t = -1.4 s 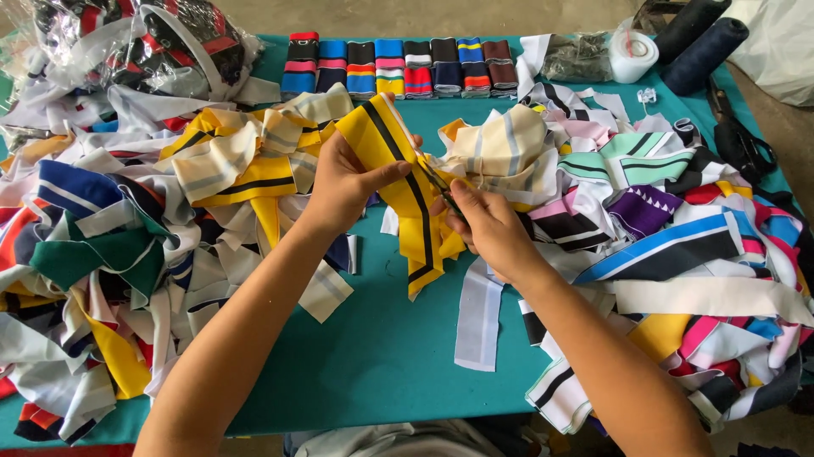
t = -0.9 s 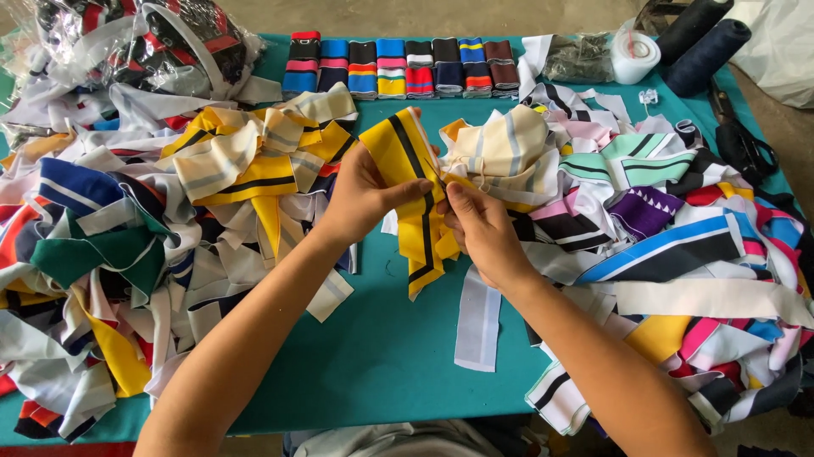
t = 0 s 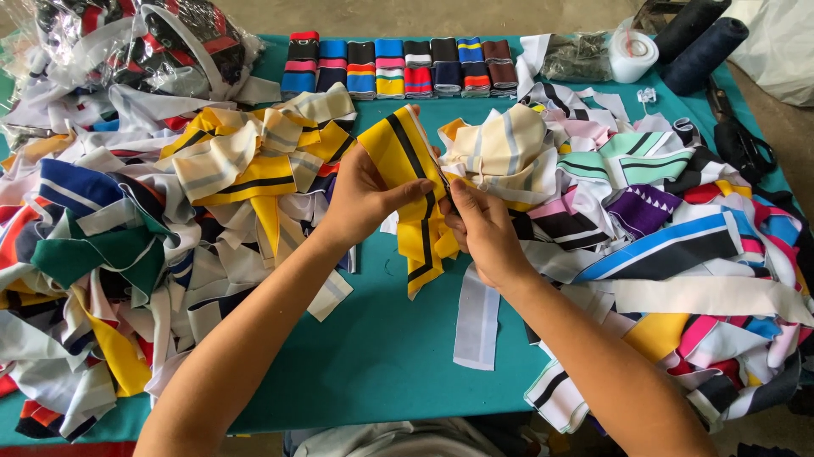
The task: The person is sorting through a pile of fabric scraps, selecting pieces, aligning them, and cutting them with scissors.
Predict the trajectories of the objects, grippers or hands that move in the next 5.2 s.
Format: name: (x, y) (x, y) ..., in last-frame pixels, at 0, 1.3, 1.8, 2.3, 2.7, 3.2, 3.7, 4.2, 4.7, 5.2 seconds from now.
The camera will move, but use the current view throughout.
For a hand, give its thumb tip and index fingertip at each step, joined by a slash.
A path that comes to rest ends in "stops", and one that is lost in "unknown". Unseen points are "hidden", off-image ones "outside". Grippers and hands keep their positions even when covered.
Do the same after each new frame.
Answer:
yellow fabric strip with black stripe: (408, 173) (413, 178) (417, 180) (416, 176) (420, 179) (423, 187) stops
left hand: (430, 187)/(412, 145) (446, 197)/(432, 147) (446, 204)/(436, 155) (441, 206)/(430, 156) (453, 205)/(442, 150) (446, 221)/(444, 167) (451, 217)/(445, 160) (446, 227)/(442, 172) (442, 232)/(443, 176) (440, 235)/(442, 181)
right hand: (459, 178)/(439, 208) (459, 178)/(443, 213) (461, 176)/(449, 216) (463, 178)/(446, 215) (462, 174)/(456, 228) (463, 175)/(458, 225) stops

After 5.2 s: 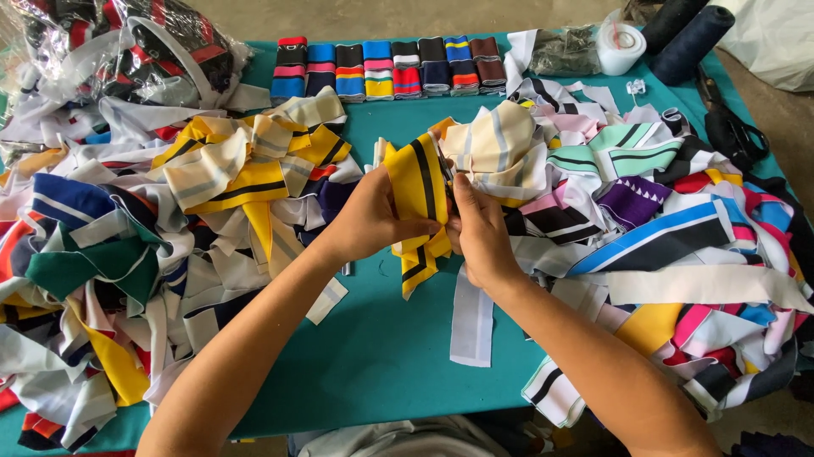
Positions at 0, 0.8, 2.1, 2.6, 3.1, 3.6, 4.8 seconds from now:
red-handled thread snips: (450, 180) (450, 179) (448, 181) (447, 181) (478, 156) (462, 181) (498, 172)
left hand: (434, 233)/(434, 179) (431, 244)/(435, 186) (433, 247)/(435, 193) (433, 249)/(434, 195) (437, 243)/(445, 140) (434, 211)/(435, 176) (405, 162)/(402, 144)
right hand: (462, 174)/(452, 216) (458, 174)/(457, 219) (459, 175)/(445, 211) (458, 175)/(445, 214) (482, 161)/(466, 190) (424, 205)/(436, 220) (471, 160)/(475, 164)

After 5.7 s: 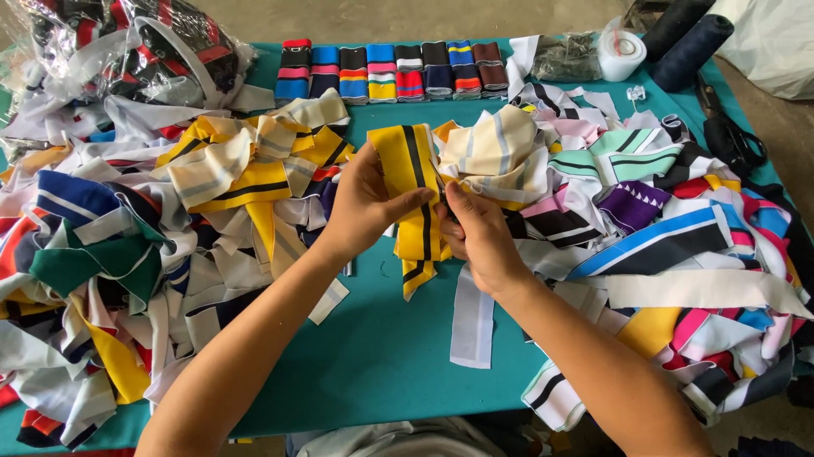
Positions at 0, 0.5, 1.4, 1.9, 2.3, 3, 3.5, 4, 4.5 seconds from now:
left hand: (432, 197)/(416, 146) (435, 198)/(412, 148) (440, 200)/(416, 146) (439, 194)/(420, 148) (426, 180)/(408, 155) (431, 183)/(411, 163) (430, 183)/(408, 159) (433, 189)/(412, 157) (443, 199)/(422, 162)

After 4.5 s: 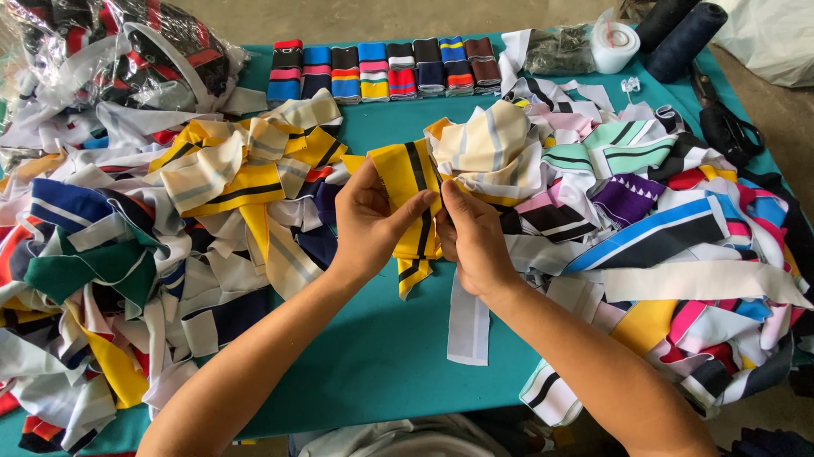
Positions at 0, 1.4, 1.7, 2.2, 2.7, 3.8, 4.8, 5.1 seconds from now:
yellow fabric strip with black stripe: (410, 190) (416, 193) (416, 194) (412, 196) (414, 208) (400, 221) (387, 205) (394, 211)
red-handled thread snips: (441, 185) (449, 185) (448, 184) (483, 162) (462, 171) (450, 188) (415, 204) (417, 198)
left hand: (436, 196)/(414, 160) (437, 202)/(415, 152) (437, 203)/(415, 152) (427, 196)/(413, 161) (403, 169)/(407, 192) (392, 187)/(393, 221) (380, 172)/(373, 165) (406, 181)/(394, 177)
right hand: (449, 181)/(436, 216) (458, 178)/(445, 217) (461, 178)/(445, 218) (475, 174)/(456, 183) (440, 178)/(438, 186) (423, 200)/(423, 195) (428, 195)/(415, 228) (427, 194)/(411, 224)

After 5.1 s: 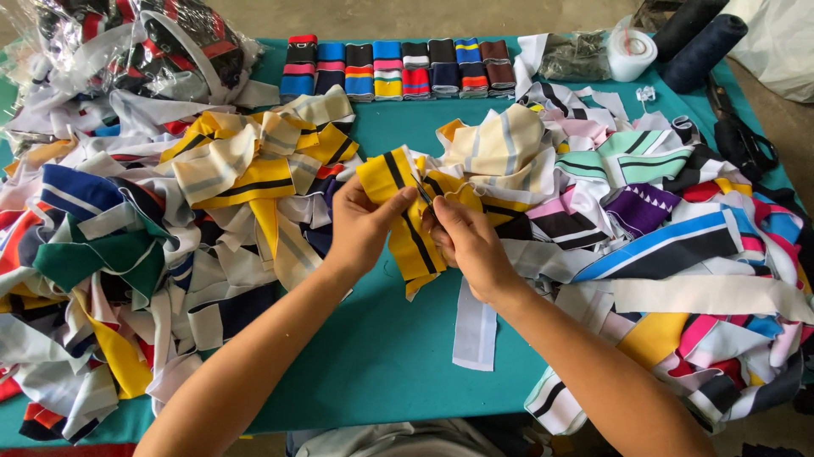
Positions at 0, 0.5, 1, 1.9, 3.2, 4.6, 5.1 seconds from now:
left hand: (419, 184)/(406, 179) (426, 183)/(410, 175) (427, 182)/(411, 173) (437, 190)/(420, 174) stops
right hand: (438, 197)/(420, 226) (445, 192)/(427, 222) (442, 185)/(427, 218) (449, 182)/(440, 220) (450, 188)/(436, 220) stops

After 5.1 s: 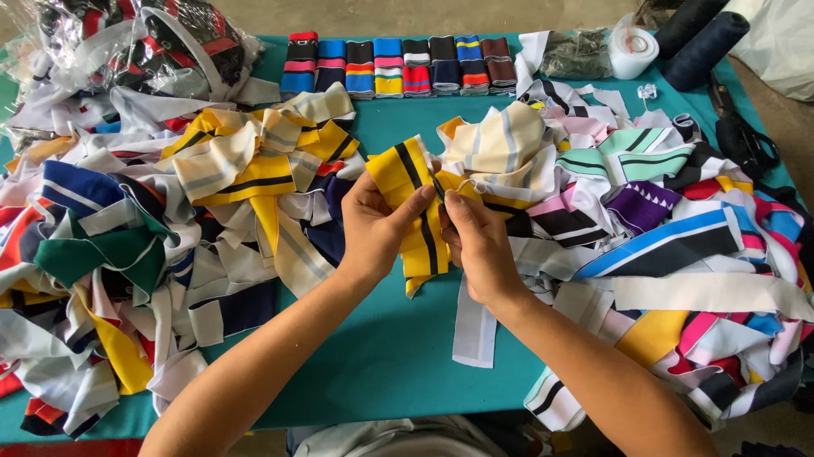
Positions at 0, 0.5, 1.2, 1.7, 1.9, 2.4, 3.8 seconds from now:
yellow fabric strip with black stripe: (413, 207) (419, 208) (422, 206) (425, 207) (427, 209) stops
red-handled thread snips: (440, 192) (445, 193) (452, 194) (455, 193) (457, 192) (461, 191) (474, 180)
left hand: (434, 187)/(415, 167) (441, 194)/(423, 174) (451, 203)/(432, 180) (454, 210)/(437, 180) (456, 215)/(441, 185) (457, 216)/(443, 187) (443, 210)/(441, 188)
right hand: (448, 188)/(434, 217) (450, 188)/(437, 217) (452, 180)/(444, 216) (459, 183)/(456, 221) (459, 172)/(447, 207) (468, 176)/(455, 207) (433, 200)/(437, 193)

